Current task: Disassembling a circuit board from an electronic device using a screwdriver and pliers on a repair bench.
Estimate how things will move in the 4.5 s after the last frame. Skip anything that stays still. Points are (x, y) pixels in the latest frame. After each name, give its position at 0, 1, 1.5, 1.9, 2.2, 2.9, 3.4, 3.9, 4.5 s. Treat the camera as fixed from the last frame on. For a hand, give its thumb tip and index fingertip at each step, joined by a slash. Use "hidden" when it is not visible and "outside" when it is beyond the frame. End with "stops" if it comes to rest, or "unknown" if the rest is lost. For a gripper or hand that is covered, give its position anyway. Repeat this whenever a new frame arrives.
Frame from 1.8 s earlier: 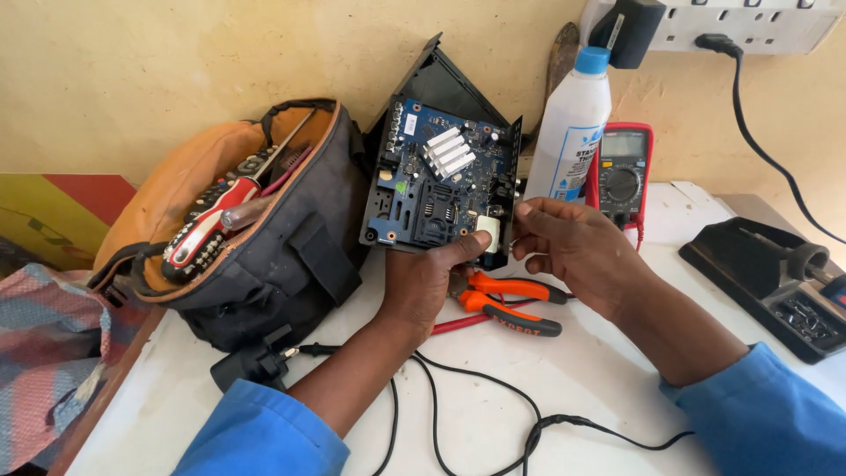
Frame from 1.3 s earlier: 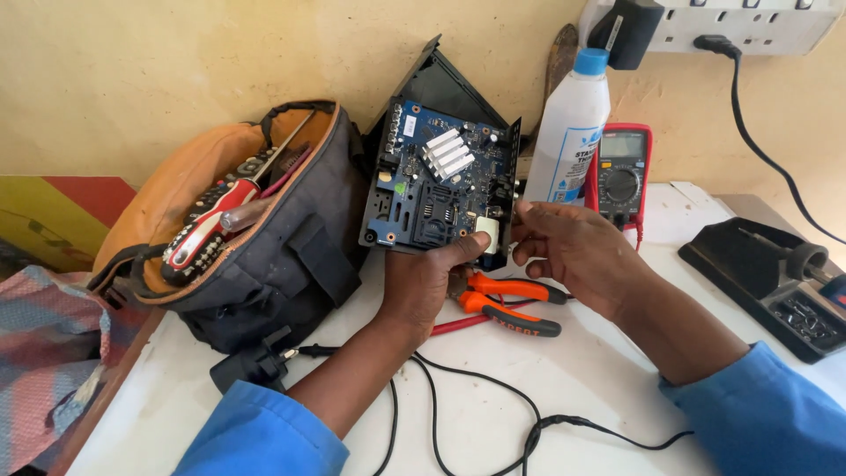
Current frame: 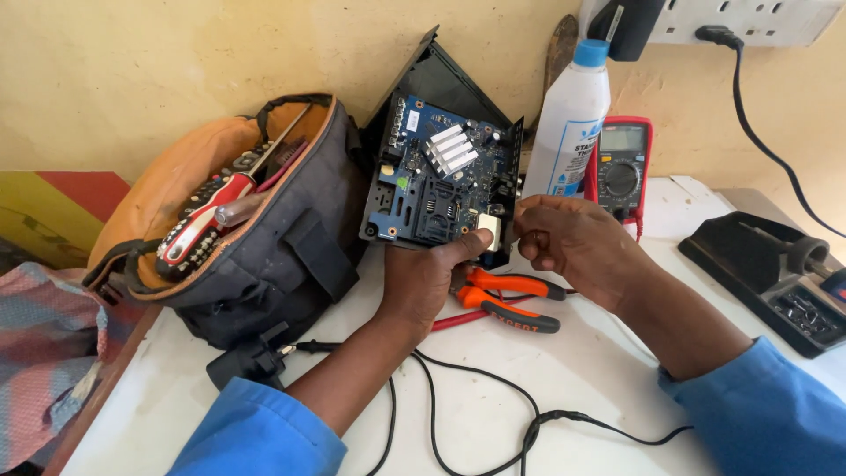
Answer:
blue circuit board: (443, 177) (456, 170) (459, 167) (475, 174) (482, 176) (528, 211) (508, 235) (496, 227) (457, 180)
black perforated metal chassis: (513, 186) (530, 182) (532, 186) (549, 197) (556, 196) (594, 206) (570, 231) (559, 230) (553, 218)
left hand: (490, 232)/(476, 221) (503, 235)/(484, 214) (505, 237)/(471, 193) (509, 249)/(496, 216) (512, 254)/(499, 213) (477, 215)/(430, 143) (499, 225)/(483, 178) (489, 216)/(474, 164) (438, 179)/(415, 125)
right hand: (520, 215)/(506, 220) (541, 208)/(527, 215) (580, 217)/(577, 218) (586, 231)/(577, 230) (592, 184)/(575, 192) (585, 151)/(576, 179) (551, 167)/(533, 198) (547, 168)/(566, 214) (581, 151)/(598, 197)

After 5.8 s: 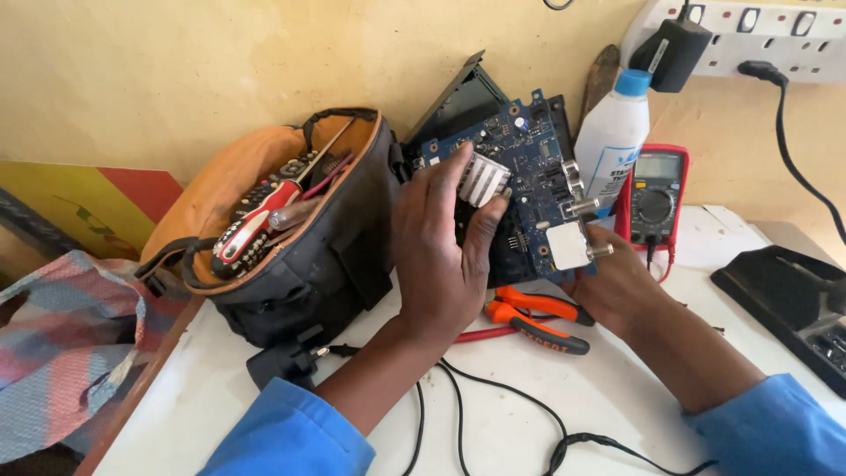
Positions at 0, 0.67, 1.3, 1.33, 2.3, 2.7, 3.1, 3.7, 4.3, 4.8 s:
blue circuit board: (513, 196) (522, 225) (526, 226) (526, 227) (520, 204) (526, 211) (532, 213) (529, 218) (533, 217) (538, 221)
black perforated metal chassis: (560, 139) (438, 179) (473, 169) stops
left hand: (497, 202)/(471, 150) (521, 224)/(518, 175) (524, 222)/(520, 170) (525, 221)/(515, 165) (492, 216)/(497, 186) (499, 247)/(479, 191) (521, 280)/(480, 184) (506, 280)/(480, 189) (508, 288)/(467, 187) (515, 298)/(463, 199)
right hand: (550, 263)/(548, 250) (577, 225)/(571, 228) (582, 213)/(591, 212) (581, 213)/(591, 212) (598, 233)/(589, 203) (580, 251)/(577, 220) (574, 274)/(591, 226) (568, 273)/(587, 232) (569, 267)/(586, 229) (575, 261)/(586, 231)

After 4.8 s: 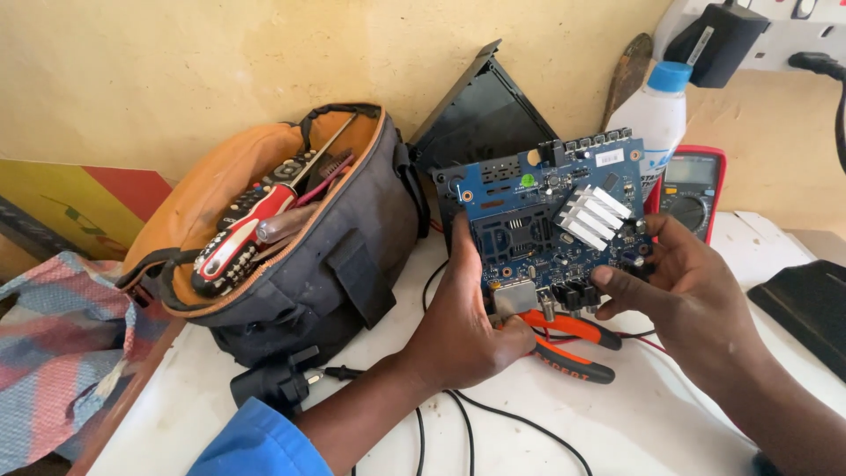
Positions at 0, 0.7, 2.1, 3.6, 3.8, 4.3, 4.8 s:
blue circuit board: (555, 226) (556, 228) (551, 229) (548, 229) (546, 225) (542, 224) (556, 245)
left hand: (530, 315)/(471, 201) (529, 316)/(475, 198) (526, 315)/(466, 210) (539, 296)/(485, 191) (537, 294)/(478, 191) (488, 269)/(491, 185) (490, 261)/(508, 194)
right hand: (596, 271)/(608, 238) (594, 272)/(603, 239) (591, 272)/(597, 241) (591, 278)/(595, 234) (592, 277)/(595, 238) (594, 273)/(597, 252) (612, 266)/(597, 217)

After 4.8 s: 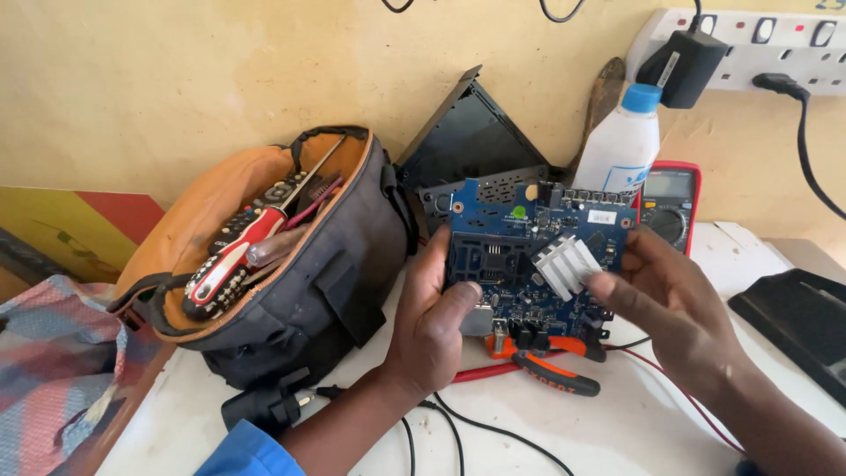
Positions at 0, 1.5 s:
blue circuit board: (538, 262) (564, 263)
left hand: (474, 280)/(491, 214) (511, 277)/(473, 241)
right hand: (591, 281)/(578, 234) (653, 238)/(676, 212)

